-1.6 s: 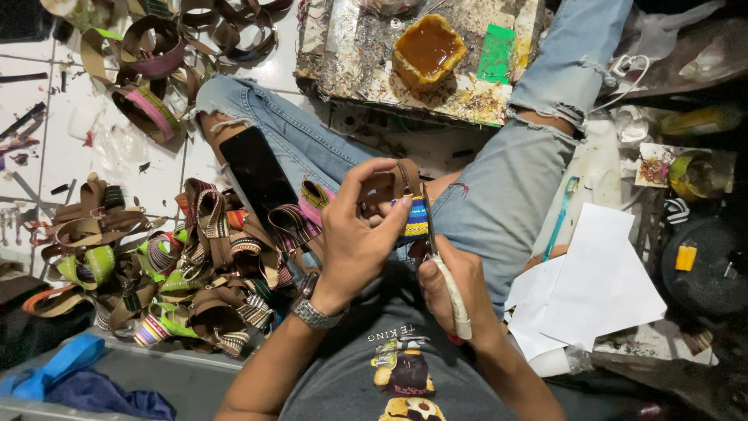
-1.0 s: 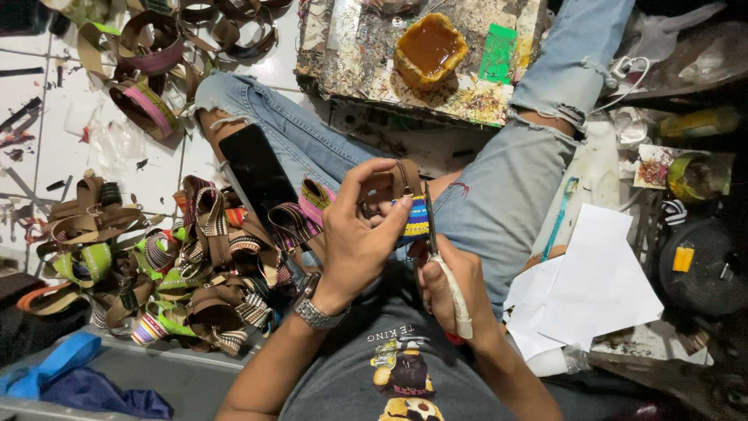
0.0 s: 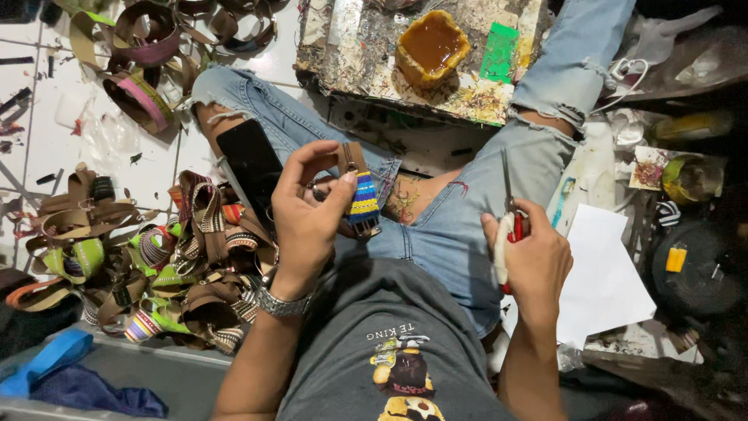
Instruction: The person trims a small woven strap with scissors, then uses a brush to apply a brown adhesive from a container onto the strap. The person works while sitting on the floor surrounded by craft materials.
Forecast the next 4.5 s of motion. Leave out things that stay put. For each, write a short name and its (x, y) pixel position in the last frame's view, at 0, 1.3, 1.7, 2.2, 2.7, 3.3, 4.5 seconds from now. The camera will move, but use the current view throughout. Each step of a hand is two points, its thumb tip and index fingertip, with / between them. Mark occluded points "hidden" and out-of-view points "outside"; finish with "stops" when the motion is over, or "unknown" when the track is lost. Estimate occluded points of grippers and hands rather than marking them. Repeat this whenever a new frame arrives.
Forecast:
blue and yellow woven strap: (361, 195) (404, 222) (398, 214) (401, 206) stops
teal toothbrush: (560, 207) (560, 207) (560, 207) (560, 207) (596, 211) (603, 193) (583, 210)
left hand: (349, 174)/(331, 142) (400, 224)/(388, 167) (396, 209)/(379, 169) (396, 200)/(385, 172) (396, 199)/(380, 166) (394, 202)/(381, 170) (397, 201)/(384, 171)
right hand: (487, 218)/(514, 206) (431, 215)/(423, 208) (470, 210)/(461, 218) (569, 216)/(582, 214) (584, 226)/(574, 226) (597, 220)/(565, 224) (566, 226)/(574, 215)

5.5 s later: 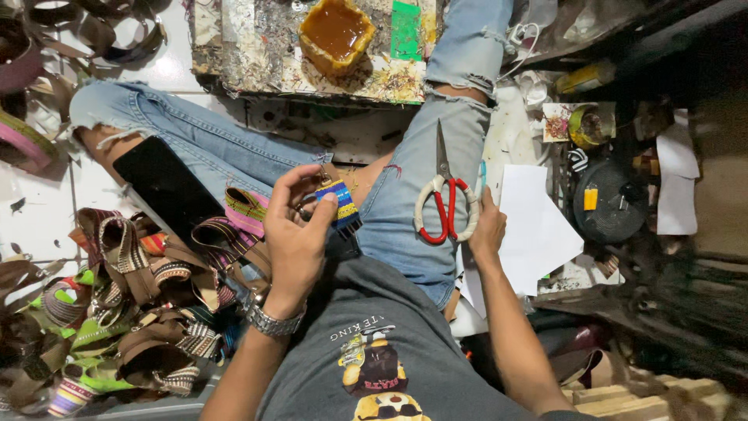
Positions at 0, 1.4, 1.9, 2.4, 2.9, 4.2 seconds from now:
teal toothbrush: (480, 186) (479, 191) (483, 187) (480, 203) (479, 201) (381, 252)
left hand: (333, 196)/(314, 166) (340, 196)/(322, 167) (344, 197)/(328, 168) (344, 196)/(327, 168) (341, 196)/(325, 168) (363, 203)/(364, 199)
right hand: (476, 199)/(484, 187) (473, 219)/(480, 200) (471, 215)/(486, 194) (474, 235)/(481, 216) (473, 231)/(481, 211) (404, 255)/(380, 259)

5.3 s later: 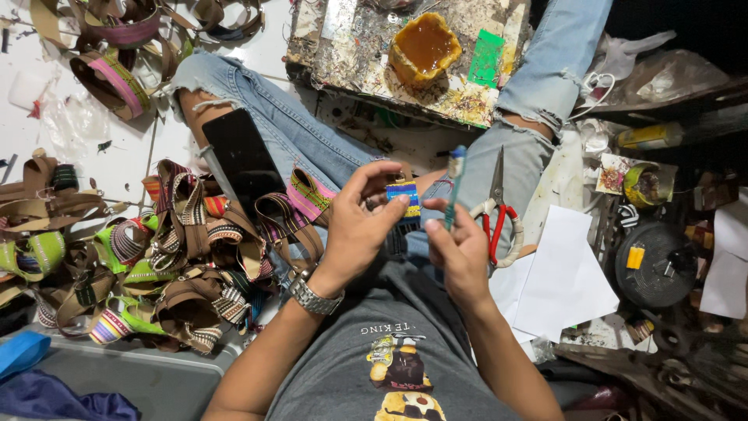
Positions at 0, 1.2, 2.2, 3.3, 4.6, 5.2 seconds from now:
blue and yellow woven strap: (403, 199) (381, 190) (383, 185) (396, 204) stops
teal toothbrush: (452, 194) (446, 45) (473, 106) (448, 194) (450, 211) (453, 198)
left hand: (408, 197)/(397, 161) (382, 184)/(384, 168) (379, 167)/(381, 145) (397, 186)/(399, 160) stops
right hand: (430, 222)/(426, 202) (466, 80)/(462, 54) (488, 137)/(485, 111) (460, 210)/(456, 193) (476, 219)/(463, 207) (476, 212)/(464, 197)

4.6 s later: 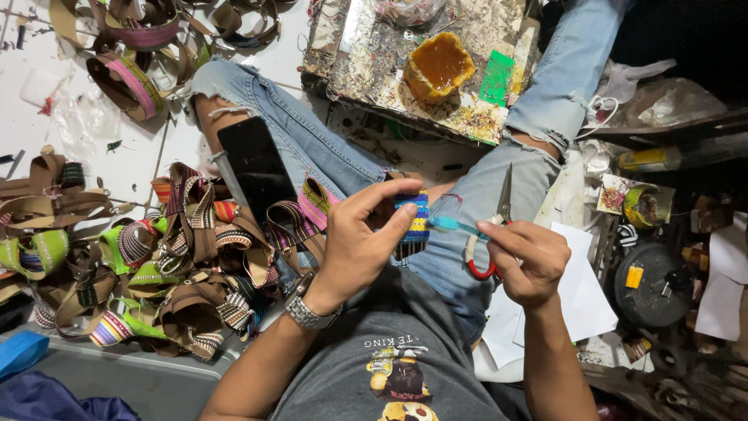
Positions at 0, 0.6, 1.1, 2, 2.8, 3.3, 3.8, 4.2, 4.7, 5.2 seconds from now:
blue and yellow woven strap: (413, 219) (416, 223) (409, 222) (404, 203) (402, 199) (396, 200) (406, 205) (405, 206) (405, 205) (411, 207)
teal toothbrush: (465, 228) (469, 215) (460, 231) (481, 160) (463, 81) (475, 132) (456, 205) (459, 208) (458, 216) (467, 189)
left hand: (416, 204)/(423, 183) (419, 205)/(424, 182) (413, 200)/(416, 176) (401, 203)/(400, 173) (402, 202)/(402, 168) (394, 193)/(400, 165) (403, 200)/(407, 170) (403, 199)/(406, 168) (401, 199)/(404, 168) (408, 218)/(408, 167)
right hand: (491, 237)/(479, 224) (491, 230)/(480, 214) (489, 243)/(475, 228) (491, 188)/(477, 172) (482, 103)/(473, 93) (495, 157)/(487, 139) (468, 225)/(464, 206) (474, 225)/(469, 209) (482, 230)/(472, 218) (489, 208)/(480, 193)

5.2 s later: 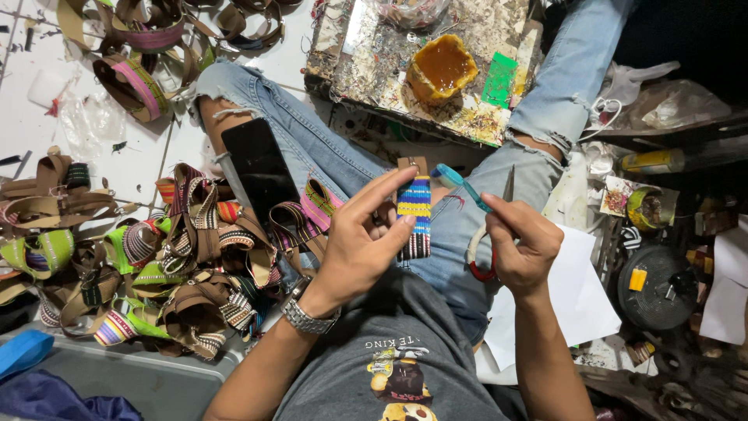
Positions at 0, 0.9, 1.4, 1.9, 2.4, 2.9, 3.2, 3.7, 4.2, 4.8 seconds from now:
blue and yellow woven strap: (414, 208) (414, 209) (412, 205) (408, 202) (417, 195) (407, 201) (402, 200) (401, 197) (402, 192) (407, 202)
teal toothbrush: (470, 191) (469, 212) (467, 233) (466, 247) (459, 214) (498, 128) (476, 88) (470, 82) (486, 127) (451, 209)
left hand: (411, 219)/(410, 169) (413, 219)/(412, 171) (409, 216)/(408, 166) (407, 213)/(402, 162) (420, 211)/(407, 160) (413, 211)/(410, 177) (404, 206)/(402, 173) (400, 201)/(401, 170) (400, 194)/(398, 161) (406, 200)/(403, 163)
right hand: (492, 210)/(482, 195) (496, 226)/(484, 215) (498, 240)/(487, 232) (499, 253)/(486, 247) (430, 234)/(433, 219) (506, 163)/(501, 140) (490, 109)/(488, 95) (486, 99)/(480, 88) (500, 154)/(497, 138) (466, 230)/(462, 212)

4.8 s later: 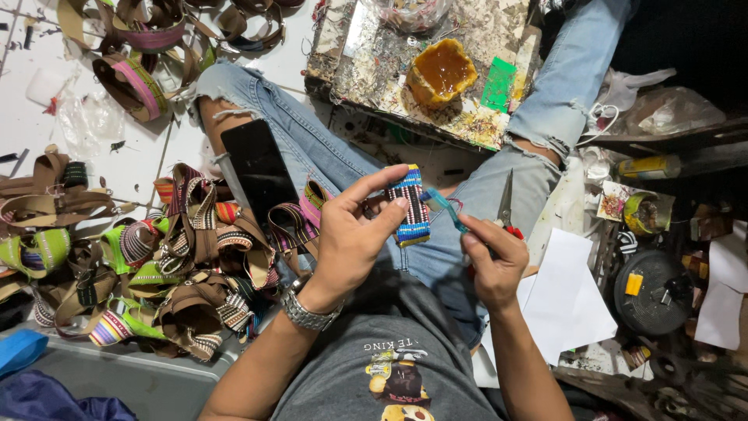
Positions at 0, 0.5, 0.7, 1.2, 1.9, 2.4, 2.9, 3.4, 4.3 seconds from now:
teal toothbrush: (451, 212) (462, 219) (469, 217) (467, 222) (483, 233) (456, 197) (475, 88) (483, 94) (449, 211)
right hand: (465, 234)/(461, 216) (480, 234)/(474, 219) (489, 232)/(480, 215) (489, 234)/(479, 222) (489, 248)/(478, 231) (437, 218)/(431, 208) (490, 116)/(483, 96) (505, 122)/(496, 105) (462, 228)/(455, 209)

